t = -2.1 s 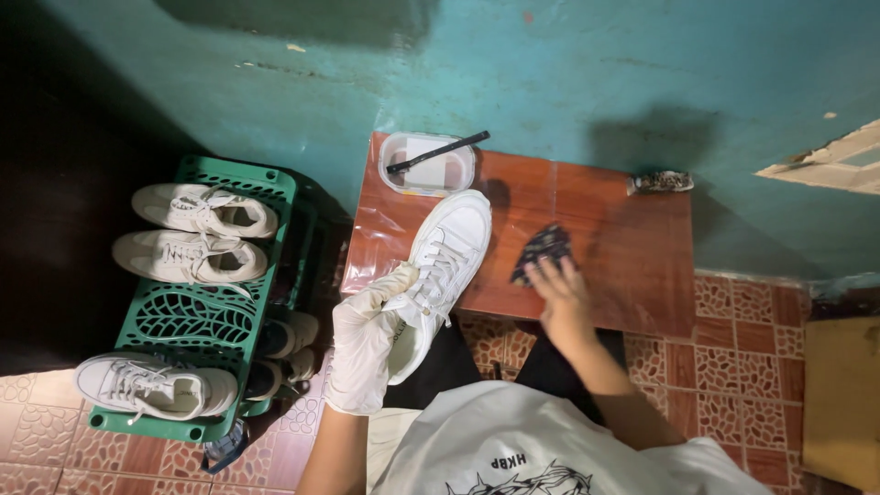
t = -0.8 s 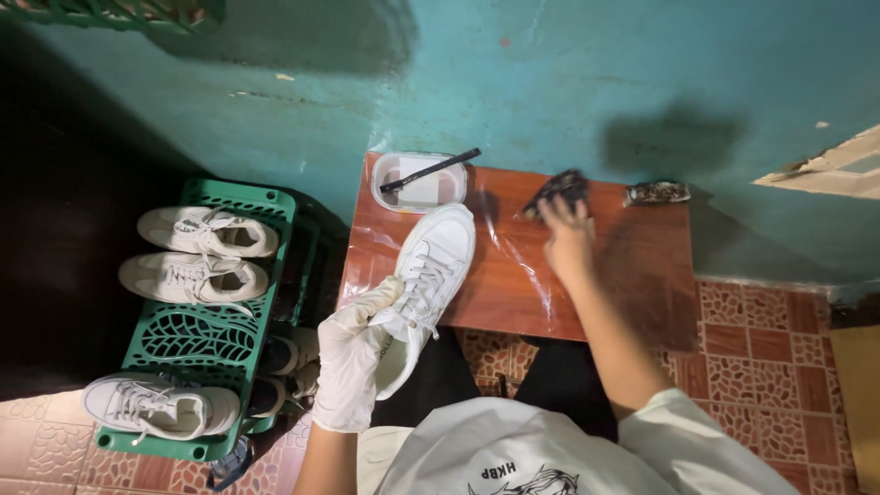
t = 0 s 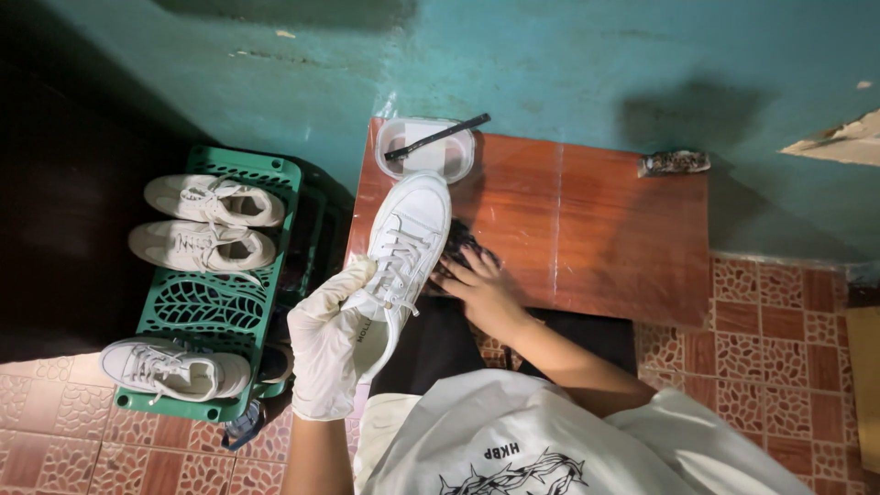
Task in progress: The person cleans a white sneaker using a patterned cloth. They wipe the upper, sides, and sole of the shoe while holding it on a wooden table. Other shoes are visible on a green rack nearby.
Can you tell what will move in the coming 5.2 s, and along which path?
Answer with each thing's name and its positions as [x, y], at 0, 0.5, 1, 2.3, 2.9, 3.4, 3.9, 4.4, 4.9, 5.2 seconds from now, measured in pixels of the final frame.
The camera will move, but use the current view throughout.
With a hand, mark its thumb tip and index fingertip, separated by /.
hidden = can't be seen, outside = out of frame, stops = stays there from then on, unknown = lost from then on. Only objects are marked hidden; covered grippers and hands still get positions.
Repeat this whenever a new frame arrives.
white sneaker: [399, 268] [404, 271] [415, 267] [505, 250] [511, 242] [514, 237] [531, 255] [531, 250] [527, 252] [535, 243]
dark patterned cloth: [457, 249] [560, 166] [480, 241] [649, 278] [681, 278] [710, 270] [656, 243] [559, 252] [573, 285] [571, 263]
left hand: [383, 300]/[371, 272] [388, 301]/[378, 274] [401, 297]/[387, 267] [492, 268]/[488, 234] [473, 233]/[467, 214] [477, 230]/[464, 215] [495, 242]/[485, 224] [511, 243]/[499, 220] [497, 244]/[486, 218] [508, 242]/[496, 214]
right hand: [465, 295]/[434, 277] [549, 207]/[536, 174] [492, 296]/[461, 267] [650, 319]/[629, 292] [677, 316]/[662, 286] [707, 304]/[703, 275] [687, 250]/[684, 222] [560, 277]/[548, 250] [595, 284]/[585, 263] [577, 290]/[559, 261]

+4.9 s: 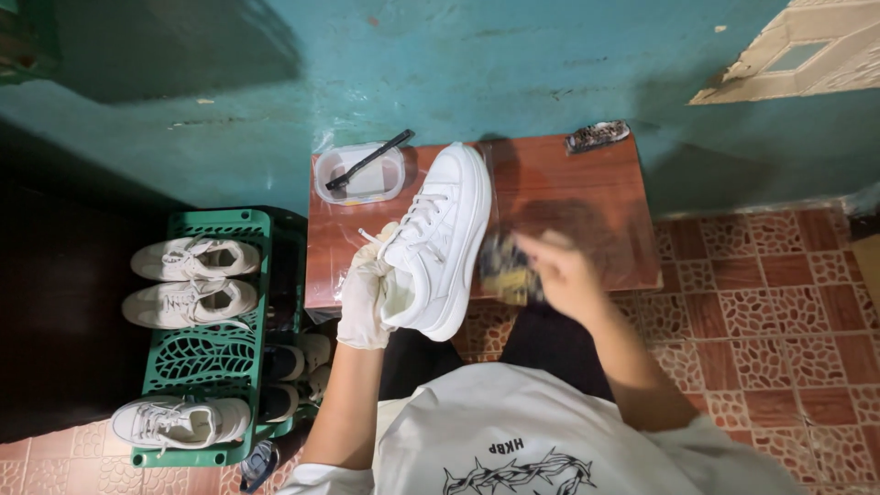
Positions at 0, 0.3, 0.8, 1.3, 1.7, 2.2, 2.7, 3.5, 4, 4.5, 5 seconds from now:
white sneaker: [440, 242] [444, 233] [451, 244] [442, 247] [449, 243] [441, 205] [456, 178] [432, 191] [440, 193] [443, 200] [470, 224]
dark patterned cloth: [509, 267] [499, 245] [511, 236] [512, 286] [515, 221] [495, 268] [527, 307] [577, 251] [538, 237] [561, 207] [521, 179]
left hand: [407, 240]/[398, 219] [417, 236]/[405, 213] [415, 238]/[403, 211] [407, 236]/[393, 208] [412, 229]/[396, 198] [431, 222]/[413, 191] [434, 216]/[414, 186] [415, 225]/[400, 199] [421, 228]/[406, 204] [413, 229]/[398, 207] [425, 234]/[410, 215]
right hand: [530, 262]/[514, 243] [512, 270]/[485, 246] [520, 269]/[500, 232] [547, 268]/[512, 252] [535, 230]/[509, 202] [509, 315]/[479, 291] [550, 296]/[531, 278] [604, 247]/[618, 233] [521, 282]/[535, 242] [570, 231]/[571, 209] [546, 214]/[520, 164]

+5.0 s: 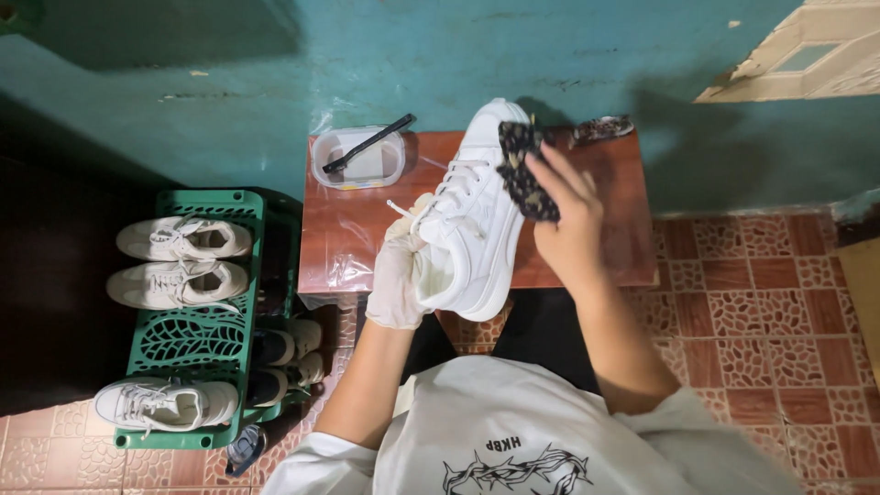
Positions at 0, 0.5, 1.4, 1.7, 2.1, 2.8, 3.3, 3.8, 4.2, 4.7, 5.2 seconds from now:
white sneaker: [472, 213] [468, 192] [466, 194] [469, 210] [486, 230] [478, 243] [472, 239] [472, 239] [471, 241] [462, 248] [451, 252]
dark patterned cloth: [527, 169] [513, 281] [609, 259] [623, 253] [624, 243] [610, 222] [588, 129] [542, 137] [527, 173] [489, 197] [436, 221]
left hand: [426, 221]/[412, 201] [434, 219]/[421, 200] [448, 210]/[445, 188] [503, 236]/[502, 216] [514, 281]/[528, 251] [430, 322]/[372, 264] [468, 305]/[401, 262] [460, 291]/[415, 250] [455, 284]/[411, 250] [455, 277]/[400, 250] [444, 271]/[383, 248]
right hand: [550, 207]/[527, 154] [509, 316]/[504, 286] [627, 265]/[599, 254] [645, 264]/[619, 245] [650, 248]/[624, 231] [626, 231]/[616, 205] [601, 135]/[595, 110] [553, 134]/[545, 123] [535, 180]/[529, 159] [502, 205]/[476, 173] [447, 232]/[423, 204]

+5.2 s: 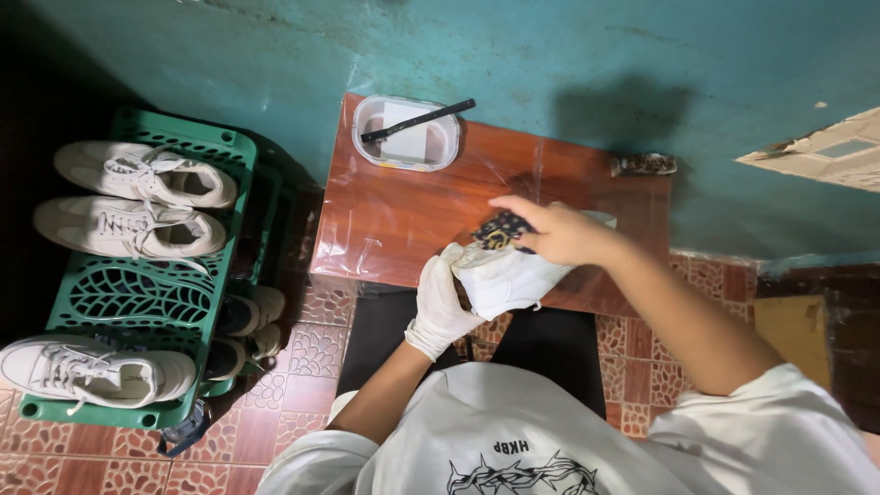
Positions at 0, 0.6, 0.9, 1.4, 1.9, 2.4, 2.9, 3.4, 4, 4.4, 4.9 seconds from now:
white sneaker: [527, 269] [525, 270] [526, 266] [523, 244] [536, 240] [551, 242] [534, 237] [535, 236] [526, 238] [533, 227] [532, 239]
dark patterned cloth: [503, 230] [468, 248] [485, 240] [608, 239] [671, 254] [675, 258] [651, 258] [659, 254] [614, 244] [526, 263] [527, 285]
left hand: [500, 284]/[443, 248] [493, 292]/[439, 255] [495, 278]/[456, 251] [504, 298]/[435, 235] [509, 311]/[433, 230] [529, 308]/[445, 232] [507, 308]/[436, 231] [508, 307]/[435, 234] [506, 302]/[436, 232] stops
right hand: [515, 245]/[489, 207] [486, 250]/[453, 216] [501, 248]/[464, 217] [632, 233]/[620, 211] [719, 244]/[699, 233] [737, 249]/[705, 234] [699, 250]/[681, 241] [694, 254]/[695, 242] [601, 270]/[632, 238] [517, 303]/[513, 264] [530, 318]/[506, 294]

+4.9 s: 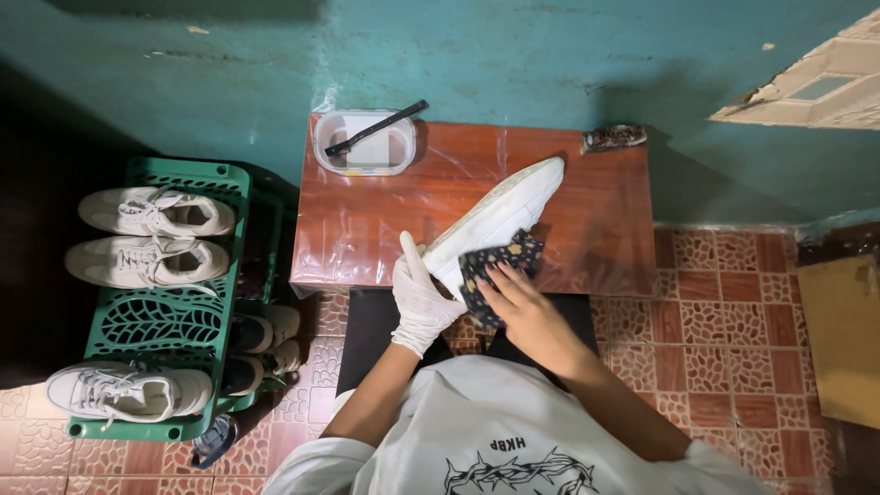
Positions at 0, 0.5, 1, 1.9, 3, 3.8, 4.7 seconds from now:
white sneaker: [494, 230] [489, 232] [497, 216] [492, 213] [473, 238] [483, 227] [494, 224]
dark patterned cloth: [499, 275] [539, 205] [467, 244] [490, 233] [510, 192] [491, 218] [445, 247]
left hand: [481, 293]/[404, 235] [473, 292]/[403, 234] [472, 289]/[405, 238] [470, 290]/[403, 235] [471, 294]/[400, 236] [471, 287]/[400, 238] [474, 284]/[384, 246]
right hand: [507, 307]/[478, 286] [558, 245]/[533, 204] [467, 279]/[440, 239] [496, 275]/[464, 242] [521, 234]/[492, 202] [495, 263]/[471, 223] [465, 279]/[437, 270]

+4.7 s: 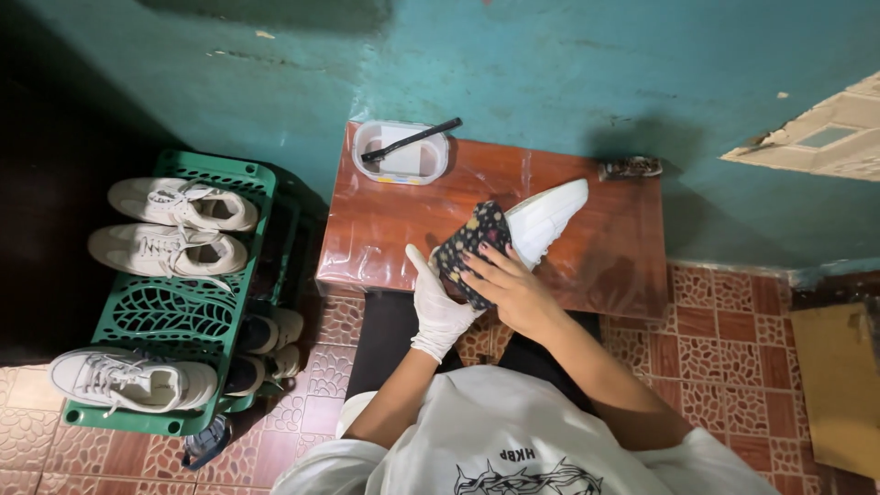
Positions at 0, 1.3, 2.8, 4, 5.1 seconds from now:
white sneaker: [520, 234] [508, 247] [507, 247] [508, 249] [524, 229]
dark patterned cloth: [472, 252] [552, 201] [546, 207] [535, 204] [470, 237]
left hand: [496, 291]/[413, 246] [493, 298]/[425, 240] [489, 294]/[420, 239] [497, 299]/[436, 242] [491, 300]/[432, 238]
right hand: [488, 284]/[462, 273] [572, 254]/[546, 204] [541, 206]/[539, 198] [536, 200]/[539, 201] [469, 241]/[461, 231]

